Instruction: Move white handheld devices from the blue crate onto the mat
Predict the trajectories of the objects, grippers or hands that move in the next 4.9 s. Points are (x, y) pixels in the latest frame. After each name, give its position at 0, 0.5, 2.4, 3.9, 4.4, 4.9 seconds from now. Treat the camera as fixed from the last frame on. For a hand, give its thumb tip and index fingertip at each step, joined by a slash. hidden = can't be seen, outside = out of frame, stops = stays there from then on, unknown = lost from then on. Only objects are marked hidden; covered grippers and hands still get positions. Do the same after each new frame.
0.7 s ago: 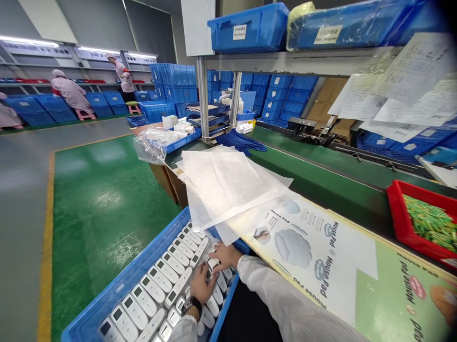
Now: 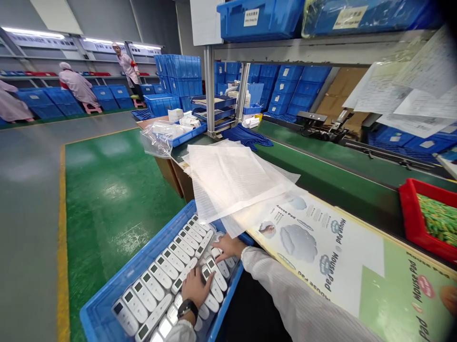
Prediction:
bunch of four white devices: (223, 262) (221, 265) outside outside outside outside
bunch of three white devices: (208, 290) (204, 295) (279, 256) (370, 274) (370, 274) (363, 267)
left hand: (211, 272)/(201, 271) (210, 280)/(199, 274) (281, 237)/(273, 221) (403, 321)/(415, 302) outside (346, 285)/(356, 265)
right hand: (216, 263)/(216, 247) (209, 265)/(212, 246) (394, 286)/(390, 283) (433, 338)/(428, 313) outside (367, 294)/(361, 267)

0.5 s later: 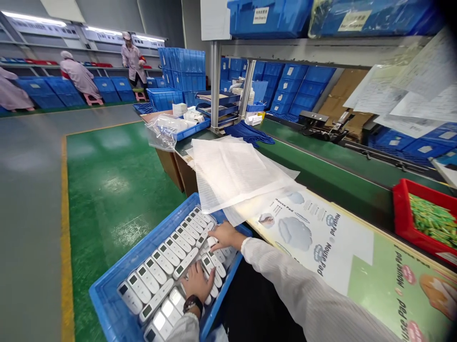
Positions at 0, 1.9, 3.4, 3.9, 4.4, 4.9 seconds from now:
bunch of four white devices: (221, 252) (426, 324) (438, 302) outside outside outside
bunch of three white devices: (204, 280) (277, 242) (358, 259) (358, 259) (352, 253) (352, 248)
left hand: (210, 267)/(199, 262) (279, 226)/(272, 212) (384, 301)/(396, 284) outside (336, 269)/(346, 252) (339, 264)/(345, 249)
right hand: (209, 252)/(212, 235) (379, 270)/(376, 270) (409, 314)/(406, 294) outside (354, 277)/(350, 253) (349, 276)/(352, 252)

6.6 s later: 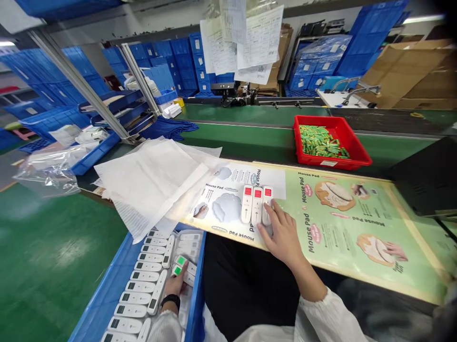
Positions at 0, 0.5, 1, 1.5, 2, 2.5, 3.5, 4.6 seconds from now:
bunch of three white devices: (256, 205) (256, 203) (256, 204) (257, 203) (281, 206) (348, 219) (348, 219) hidden
pair of white devices: hidden hidden (179, 248) (228, 200) (259, 198) (313, 212) (313, 212) hidden
single white handheld device: hidden hidden hidden hidden hidden hidden (166, 325) (157, 300)
right hand: (260, 223)/(264, 204) (260, 223)/(263, 204) (259, 226)/(260, 205) (259, 226)/(261, 205) (280, 227)/(285, 208) (351, 236)/(376, 224) (233, 269)/(227, 262) (236, 270)/(230, 267)

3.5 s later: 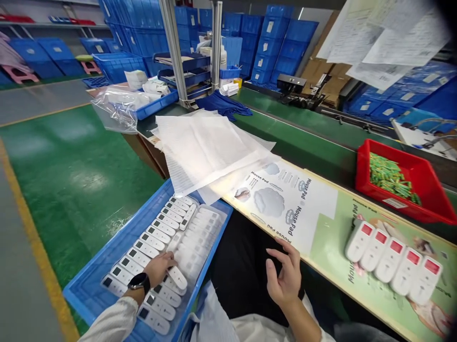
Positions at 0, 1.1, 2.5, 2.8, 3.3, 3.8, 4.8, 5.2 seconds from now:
single white handheld device: (175, 276) (172, 252) (184, 266) (187, 256) (191, 256) hidden hidden hidden
blue plastic crate: (157, 266) (157, 266) (157, 266) (157, 266) (157, 266) (166, 261) (154, 263) (156, 263)
bunch of white handheld devices: hidden hidden hidden hidden hidden (186, 260) (188, 271) (180, 258)
left hand: (167, 271)/(176, 267) (161, 260)/(168, 252) (182, 260)/(190, 261) (178, 255)/(190, 252) (180, 259)/(194, 247) (104, 262)/(80, 269) (107, 263)/(88, 270) (106, 264)/(87, 271)
right hand: (271, 260)/(269, 251) (269, 261)/(265, 256) (265, 267)/(260, 261) (262, 265)/(257, 261) (244, 258)/(239, 255) (164, 254)/(165, 249) (167, 280)/(169, 266) (162, 259)/(167, 248)

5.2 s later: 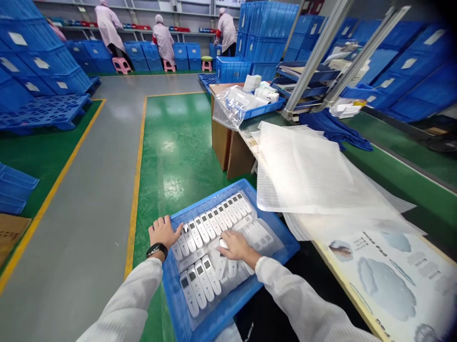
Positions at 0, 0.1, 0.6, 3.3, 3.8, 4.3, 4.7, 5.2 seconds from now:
blue plastic crate: (221, 255) (221, 255) (281, 229) stops
bunch of white handheld devices: (231, 259) (237, 253) (308, 322) hidden hidden outside outside outside
bunch of white handheld devices: (200, 284) (200, 284) (202, 280) hidden hidden (363, 294) (429, 316) outside
left hand: (181, 223)/(168, 220) (180, 223)/(168, 216) (208, 255)/(199, 253) unknown
right hand: (217, 249)/(222, 241) (225, 237)/(228, 233) (320, 296)/(297, 275) unknown

